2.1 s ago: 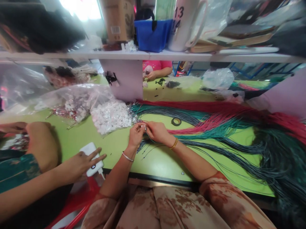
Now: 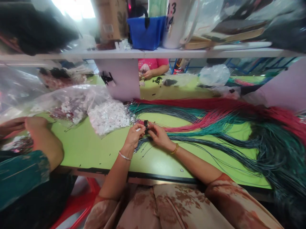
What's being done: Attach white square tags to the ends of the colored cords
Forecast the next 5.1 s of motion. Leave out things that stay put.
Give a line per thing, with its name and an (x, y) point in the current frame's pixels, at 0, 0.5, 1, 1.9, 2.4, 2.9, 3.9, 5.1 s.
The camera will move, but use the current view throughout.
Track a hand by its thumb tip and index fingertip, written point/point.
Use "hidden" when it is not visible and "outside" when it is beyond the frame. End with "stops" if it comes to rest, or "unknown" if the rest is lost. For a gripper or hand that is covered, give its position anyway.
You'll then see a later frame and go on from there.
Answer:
black tape roll: (147, 127) (149, 122) (150, 134) (159, 147) (171, 113) (172, 115) stops
white square tag: (138, 130) (139, 129) (140, 131) (147, 134) (172, 161) (166, 183) stops
white square tag: hidden hidden hidden hidden hidden hidden (121, 126) (133, 136)
left hand: (147, 128)/(143, 129) (148, 130)/(145, 130) (149, 130)/(146, 132) (156, 133)/(154, 134) (176, 162)/(172, 157) (143, 134)/(144, 132) (126, 127)/(124, 126) (133, 135)/(132, 133)
right hand: (149, 132)/(147, 129) (153, 123)/(155, 123) (150, 133)/(152, 132) (155, 138)/(158, 142) (167, 115)/(168, 111) (154, 131)/(152, 130) (146, 141)/(145, 142) (140, 136)/(143, 139)

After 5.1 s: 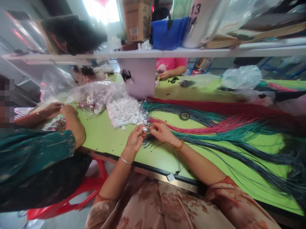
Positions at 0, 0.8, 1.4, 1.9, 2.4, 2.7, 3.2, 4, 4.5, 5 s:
white square tag: (144, 128) (149, 128) (151, 127) (152, 129) (150, 135) (151, 135) (156, 137) (153, 129) (155, 133) (154, 136)
left hand: (144, 127)/(144, 127) (149, 127)/(148, 126) (150, 125)/(150, 125) (152, 127)/(150, 127) (152, 134)/(150, 133) (152, 133)/(150, 133) (158, 135)/(157, 135) (152, 127)/(152, 126) (156, 130)/(154, 130) (155, 133)/(154, 134)
right hand: (151, 130)/(154, 133) (153, 128)/(156, 132) (156, 127)/(159, 131) (153, 130)/(154, 134) (157, 127)/(157, 128) (159, 125)/(158, 125) (148, 126)/(149, 127) (160, 132)/(162, 134) (158, 134)/(160, 138) (156, 125)/(158, 127)

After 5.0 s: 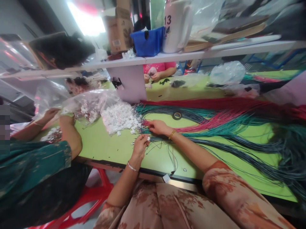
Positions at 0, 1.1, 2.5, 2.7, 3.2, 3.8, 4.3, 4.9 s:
white square tag: (148, 139) (146, 137) (146, 136) (148, 136) (150, 137) (182, 174) (171, 179) (171, 179)
left hand: (149, 136)/(148, 137) (146, 134)/(145, 135) (145, 134)/(146, 131) (147, 134)/(148, 132) (150, 136)/(151, 134) (184, 182)/(187, 180) (133, 132)/(135, 133) (142, 133)/(142, 133)
right hand: (150, 128)/(152, 130) (144, 127)/(145, 128) (155, 140)/(157, 140) (156, 137)/(157, 138) (154, 138)/(156, 139) (151, 146)/(152, 148) (149, 140)/(150, 142) (150, 136)/(152, 139)

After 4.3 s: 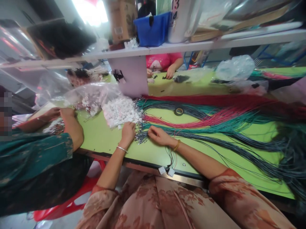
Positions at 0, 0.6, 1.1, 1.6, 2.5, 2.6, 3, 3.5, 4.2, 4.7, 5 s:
white square tag: hidden (142, 129) (147, 130) (147, 131) (145, 136) (146, 135) (150, 136) (148, 132) (150, 131) (151, 133) (148, 132)
left hand: (134, 127)/(136, 128) (142, 127)/(142, 127) (146, 128)/(146, 127) (148, 130)/(147, 130) (146, 135)/(146, 135) (147, 134)/(147, 134) (152, 134)/(151, 134) (147, 129)/(147, 128) stops
right hand: (149, 135)/(150, 136) (150, 131)/(152, 133) (152, 132)/(154, 134) (150, 133)/(152, 136) (153, 122)/(154, 124) (152, 122)/(153, 124) (146, 122)/(147, 123) (154, 131)/(154, 131) (155, 133)/(156, 133) (154, 132)/(157, 135) (155, 116)/(156, 117)

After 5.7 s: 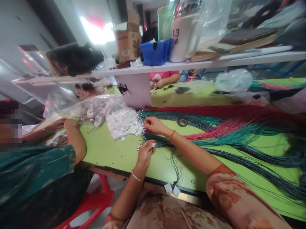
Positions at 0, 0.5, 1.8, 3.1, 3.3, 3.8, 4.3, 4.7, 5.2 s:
white square tag: (153, 145) (152, 144) (153, 144) hidden hidden hidden hidden hidden (160, 170)
bundle of red cords: (190, 137) (190, 137) (190, 137) (198, 144) (209, 148) (207, 147) (203, 146) (195, 145) (198, 145)
bundle of green cords: (199, 142) (199, 142) (199, 142) (192, 147) (205, 151) (203, 150) (193, 150) (203, 149) (180, 148)
bundle of black cords: (209, 151) (209, 151) (209, 151) (241, 156) (203, 155) (196, 153) (189, 154) (178, 154) (178, 153)
left hand: (153, 143)/(154, 142) (151, 141)/(151, 140) (153, 142)/(152, 141) (173, 152)/(173, 140) (184, 160)/(183, 145) (184, 160)/(181, 148) (167, 161)/(171, 153) (169, 163)/(172, 155) (162, 151)/(163, 143)
right hand: (146, 126)/(146, 127) (157, 142)/(159, 143) (158, 144)/(160, 146) (188, 148)/(187, 142) (201, 152)/(197, 147) (206, 152)/(201, 145) (175, 141)/(173, 138) (163, 142)/(163, 140) (162, 134)/(165, 133)

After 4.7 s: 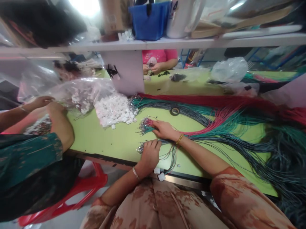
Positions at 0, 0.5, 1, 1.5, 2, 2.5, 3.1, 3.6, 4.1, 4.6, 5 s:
white square tag: hidden hidden hidden hidden hidden hidden (124, 128) (134, 130) (138, 134) (143, 130) (137, 130)
bundle of green cords: (191, 137) (169, 136) (170, 135) (168, 136) (189, 137) stops
left hand: (158, 150)/(161, 142) (152, 139)/(153, 131) (150, 137)/(155, 131) (153, 135)/(154, 131) (124, 113)/(121, 112) (117, 118)/(121, 116) (126, 129)/(125, 127) (136, 130)/(135, 127) (140, 133)/(139, 131) (145, 129)/(143, 128) (137, 128)/(135, 127)
right hand: (154, 131)/(153, 128) (153, 123)/(156, 122) (154, 124)/(158, 123) (155, 123)/(158, 123) (155, 125)/(157, 124) (152, 131)/(152, 133) (149, 144)/(150, 146) (155, 141)/(155, 143) (154, 140)/(155, 143) (148, 145)/(148, 145) (148, 137)/(149, 139)

